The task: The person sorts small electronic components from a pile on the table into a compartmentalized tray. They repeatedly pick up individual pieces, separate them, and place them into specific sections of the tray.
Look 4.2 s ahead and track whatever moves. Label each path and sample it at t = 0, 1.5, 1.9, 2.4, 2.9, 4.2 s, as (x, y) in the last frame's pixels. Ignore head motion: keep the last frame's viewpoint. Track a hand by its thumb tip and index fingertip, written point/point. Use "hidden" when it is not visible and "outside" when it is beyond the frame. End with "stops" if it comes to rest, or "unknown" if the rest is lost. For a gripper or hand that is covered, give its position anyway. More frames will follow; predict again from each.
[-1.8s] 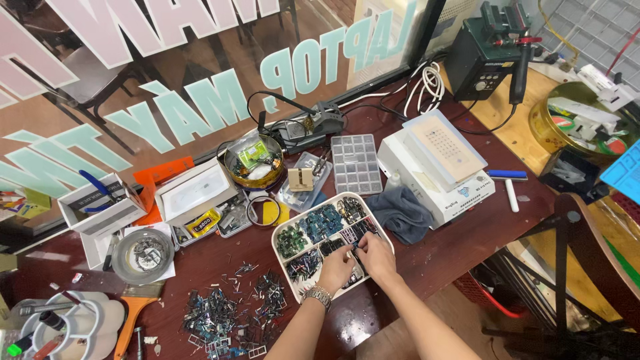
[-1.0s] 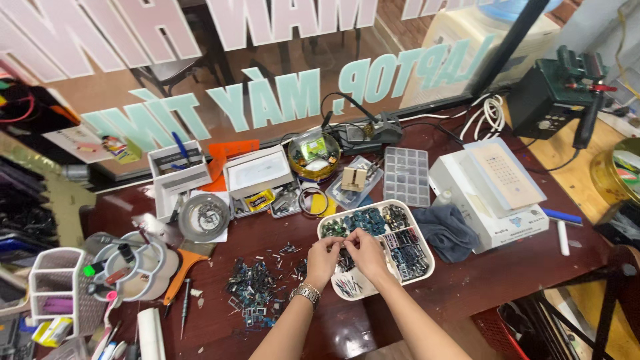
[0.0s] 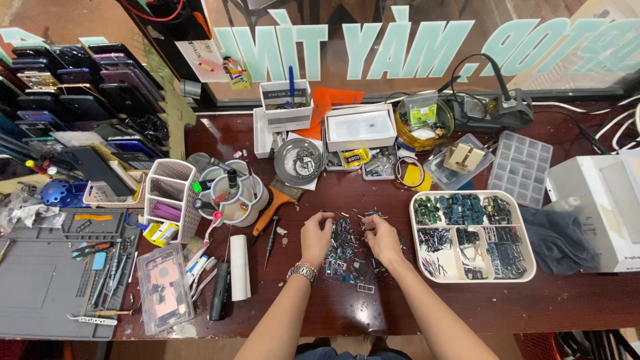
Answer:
small teal circuit boards: hidden (338, 243) (352, 232) (430, 214) (477, 198) (476, 197)
left hand: (330, 219)/(331, 215) (329, 250)/(330, 237) (349, 230)/(348, 225) (426, 210)/(427, 207) (478, 222)/(470, 205) (479, 216)/(472, 203)
right hand: (368, 233)/(365, 224) (345, 259)/(348, 249) (352, 241)/(358, 238) (434, 219)/(433, 219) (482, 203)/(485, 199) (477, 196)/(489, 193)

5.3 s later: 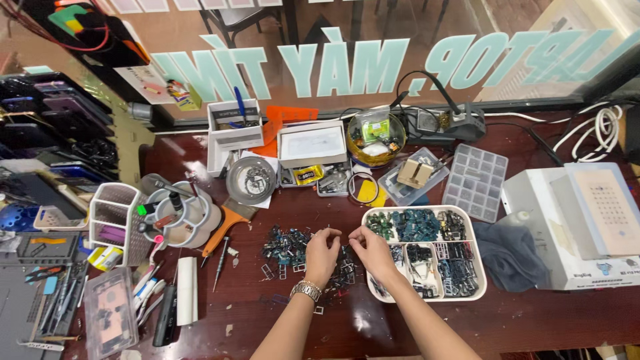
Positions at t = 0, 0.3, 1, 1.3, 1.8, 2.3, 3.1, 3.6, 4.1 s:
small teal circuit boards: hidden hidden (301, 254) (315, 246) (316, 248) (313, 249) (319, 239) (379, 236) (421, 222)
left hand: (338, 238)/(337, 234) (295, 251)/(293, 250) (296, 257)/(294, 254) (289, 265)/(289, 257) (289, 260)/(290, 254) (283, 267)/(285, 254) (314, 245)/(316, 240) (374, 240)/(374, 238) (413, 226)/(410, 222)
right hand: (351, 242)/(352, 239) (319, 260)/(317, 255) (302, 264)/(304, 256) (314, 249)/(316, 244) (316, 254)/(319, 249) (312, 255)/(316, 249) (323, 246)/(324, 241) (382, 240)/(382, 235) (430, 231)/(434, 224)

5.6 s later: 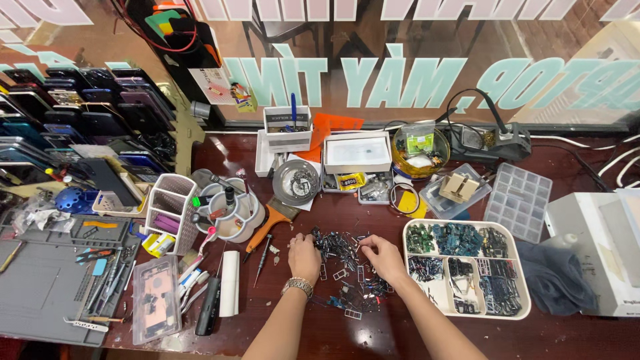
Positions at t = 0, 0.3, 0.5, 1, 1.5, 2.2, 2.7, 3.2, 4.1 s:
small black and silver components: hidden hidden (320, 238) (350, 241) (412, 241) (500, 234) hidden hidden hidden
left hand: (313, 249)/(313, 241) (307, 249)/(309, 241) (317, 242)/(315, 237) (346, 240)/(350, 236) (409, 245)/(410, 241) (490, 249)/(488, 231) (487, 244)/(486, 237) (395, 241)/(398, 238) (328, 249)/(327, 232)
right hand: (364, 249)/(363, 243) (358, 249)/(357, 244) (349, 249)/(348, 241) (354, 242)/(354, 237) (415, 248)/(416, 243) (509, 239)/(512, 231) (500, 243)/(501, 235) (413, 246)/(413, 241) (341, 251)/(345, 236)

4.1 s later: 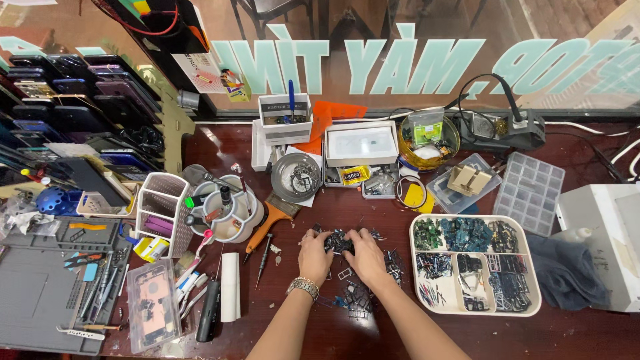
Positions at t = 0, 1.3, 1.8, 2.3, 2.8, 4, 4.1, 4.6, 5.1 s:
thin dark button strips: hidden hidden hidden hidden (328, 247) (351, 249) (357, 251) (416, 252) (431, 251)
left hand: (330, 252)/(329, 234) (319, 256)/(316, 249) (308, 259)/(310, 258) (318, 258)/(318, 245) (325, 247)/(325, 243) (343, 248)/(348, 246) (349, 249)/(354, 247) (408, 251)/(414, 249) (417, 251)/(420, 249)
right hand: (345, 254)/(348, 239) (334, 256)/(333, 246) (324, 259)/(319, 242) (331, 259)/(331, 243) (332, 253)/(333, 245) (356, 247)/(354, 247) (361, 248)/(359, 247) (419, 255)/(418, 252) (443, 254)/(442, 251)

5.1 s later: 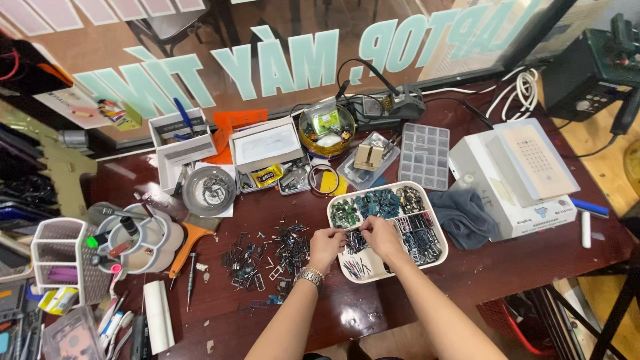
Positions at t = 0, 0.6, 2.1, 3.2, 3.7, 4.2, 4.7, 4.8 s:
tiny thin metal pieces: hidden hidden hidden (330, 237) (362, 235) hidden hidden hidden
left hand: (340, 235)/(344, 233) (314, 238)/(314, 236) (263, 246)/(259, 246) (326, 235)/(329, 235) (343, 235)/(346, 235) (316, 242)/(318, 242) (256, 241)/(253, 239) (252, 237)/(251, 234)
right hand: (364, 232)/(363, 229) (334, 232)/(336, 227) (274, 253)/(282, 253) (334, 236)/(333, 239) (368, 236)/(367, 236) (340, 241)/(340, 239) (292, 236)/(294, 231) (283, 230)/(285, 225)

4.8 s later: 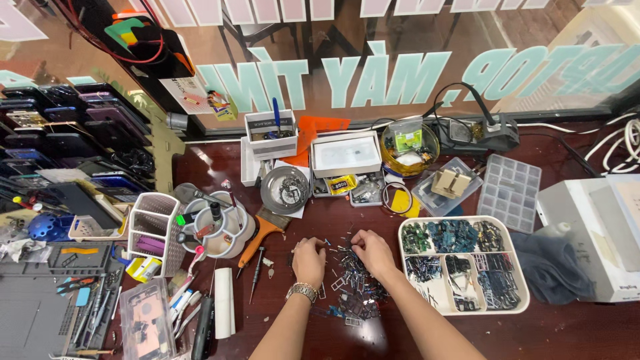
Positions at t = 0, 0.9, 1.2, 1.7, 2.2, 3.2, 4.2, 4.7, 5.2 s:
pile of small electronic components: (347, 277) (347, 277) (347, 277) (347, 277) (347, 277) (347, 277) (360, 271) (360, 270) (356, 277)
thin dark button strips: hidden (346, 238) (337, 237) (347, 237) (351, 239) (432, 260) hidden hidden hidden
left hand: (322, 249)/(321, 246) (329, 238)/(327, 238) (337, 240)/(337, 240) (323, 247)/(323, 241) (347, 241)/(349, 241) (421, 263)/(419, 262) (357, 244)/(355, 241) (363, 247)/(358, 239) (359, 243)/(359, 241)
right hand: (354, 248)/(356, 243) (344, 239)/(343, 236) (344, 235)/(342, 233) (351, 238)/(348, 233) (360, 239)/(355, 237) (440, 261)/(437, 257) (382, 244)/(383, 237) (376, 244)/(371, 229) (368, 244)/(371, 235)

